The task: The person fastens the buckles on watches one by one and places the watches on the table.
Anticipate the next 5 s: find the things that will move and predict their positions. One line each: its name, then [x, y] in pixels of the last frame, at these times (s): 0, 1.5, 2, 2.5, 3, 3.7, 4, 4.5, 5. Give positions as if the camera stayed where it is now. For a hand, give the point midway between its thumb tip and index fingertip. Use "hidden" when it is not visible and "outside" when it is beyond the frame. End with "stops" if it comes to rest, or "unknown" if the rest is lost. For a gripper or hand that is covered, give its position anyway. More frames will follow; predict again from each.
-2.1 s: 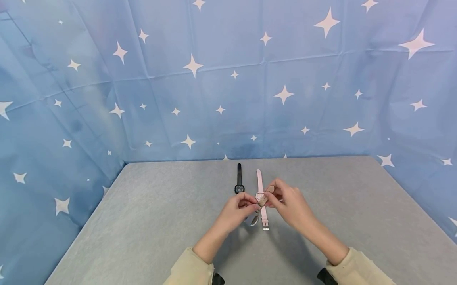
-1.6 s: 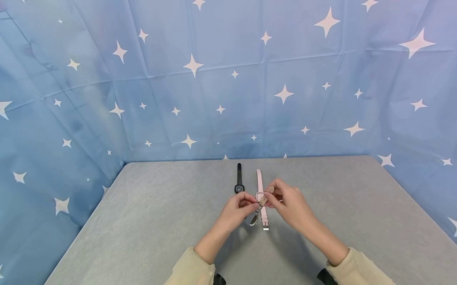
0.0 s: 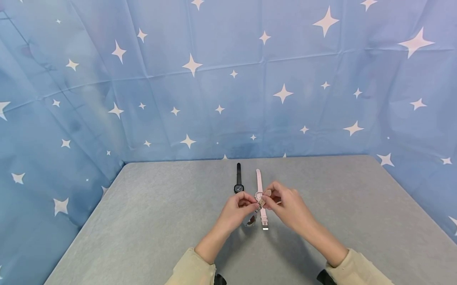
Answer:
right hand: [269, 198] [268, 199] [267, 201] [267, 202] [266, 203] [265, 204] [266, 204] [268, 206] [267, 208]

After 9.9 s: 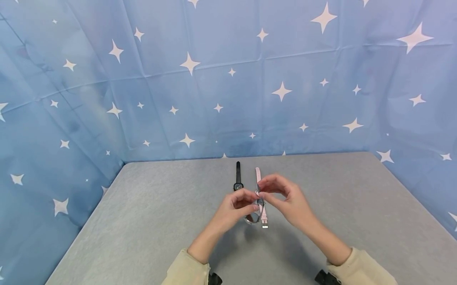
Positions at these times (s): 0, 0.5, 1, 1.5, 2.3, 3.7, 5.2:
right hand: [265, 190] [267, 189] [268, 191] [268, 193] [268, 197] stops

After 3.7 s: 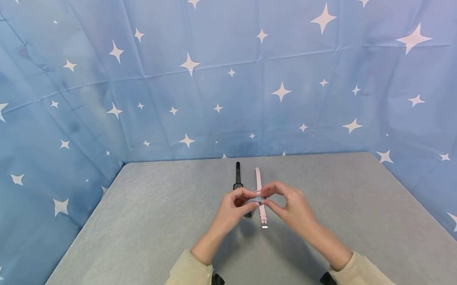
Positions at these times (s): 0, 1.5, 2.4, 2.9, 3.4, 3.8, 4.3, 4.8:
left hand: [263, 201] [263, 202] [261, 202] [255, 202] [254, 201] [256, 202] [256, 201] [259, 205]
right hand: [268, 198] [267, 199] [260, 203] [262, 203] [262, 204] [264, 203] stops

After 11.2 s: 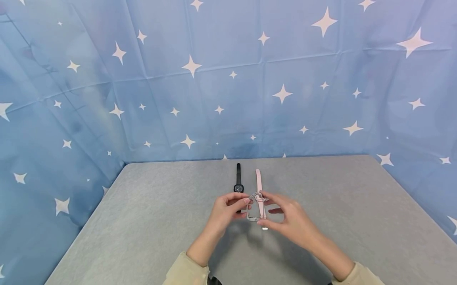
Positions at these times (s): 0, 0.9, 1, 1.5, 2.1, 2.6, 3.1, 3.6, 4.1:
blue-gray strap watch: [257, 207] [257, 207] [258, 207] [260, 204] [264, 200] [271, 192] [280, 186] [287, 181] [291, 179]
right hand: [264, 207] [263, 208] [264, 206] [266, 203] [271, 198] [278, 192] [286, 184] [293, 179] [297, 176]

